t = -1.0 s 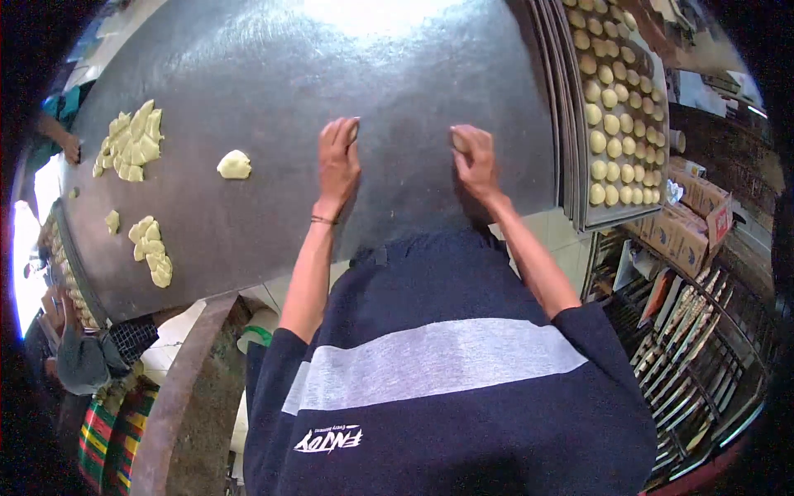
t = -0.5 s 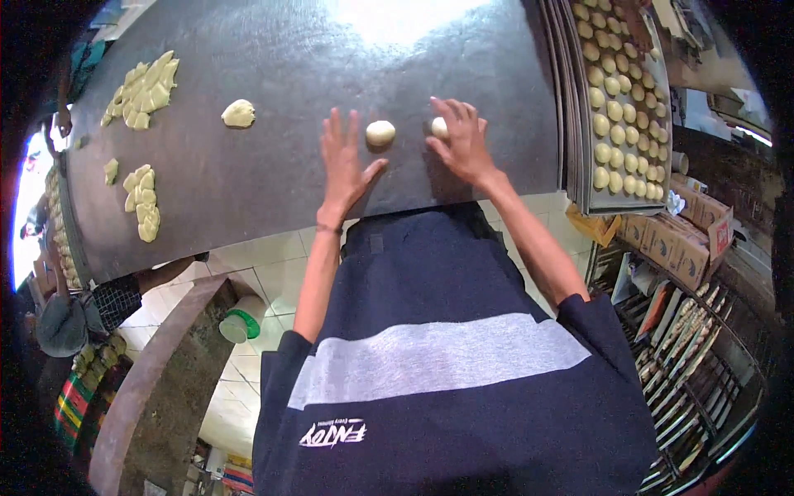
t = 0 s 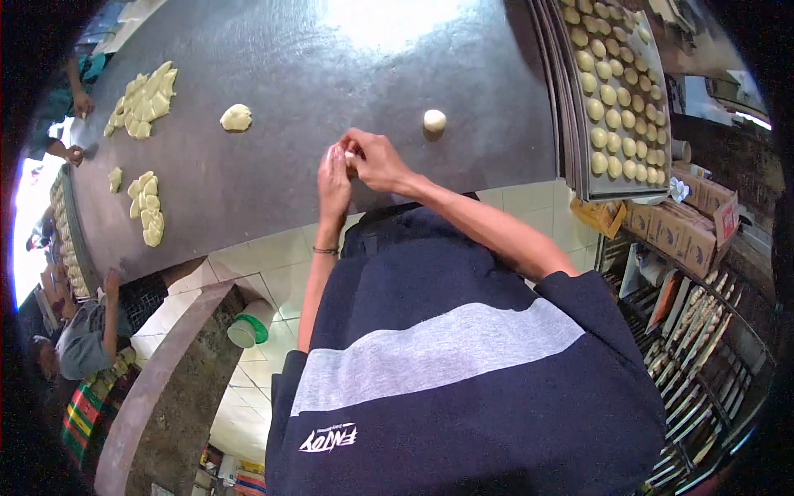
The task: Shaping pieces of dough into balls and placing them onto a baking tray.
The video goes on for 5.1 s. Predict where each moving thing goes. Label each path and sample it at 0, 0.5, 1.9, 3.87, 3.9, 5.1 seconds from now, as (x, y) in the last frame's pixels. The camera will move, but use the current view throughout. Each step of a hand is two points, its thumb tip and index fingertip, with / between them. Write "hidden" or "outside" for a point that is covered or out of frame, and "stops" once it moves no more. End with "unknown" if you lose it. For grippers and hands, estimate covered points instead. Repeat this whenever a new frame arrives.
pale round dough ball: (349, 157) (372, 118) hidden (396, 128) (415, 123) hidden
pale round dough ball: (434, 122) (434, 122) hidden (412, 155) (429, 153) hidden
left hand: (336, 149)/(343, 145) (363, 88)/(361, 108) (325, 126)/(323, 113) (363, 116)/(352, 96) (374, 107)/(364, 87) unknown
right hand: (348, 157)/(346, 148) (372, 118)/(368, 123) (468, 97)/(476, 94) (396, 133)/(395, 123) (417, 126)/(412, 119) (656, 36)/(668, 36)

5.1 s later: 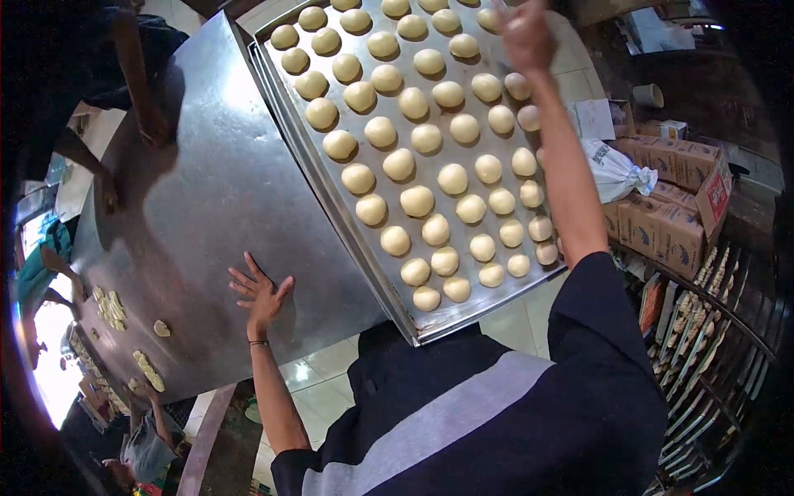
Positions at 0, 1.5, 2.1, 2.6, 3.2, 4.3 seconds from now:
right hand: (507, 10)/outside (503, 107)/(491, 76) outside (536, 100)/(532, 82) (482, 249)/(497, 220) (387, 60)/(403, 31)

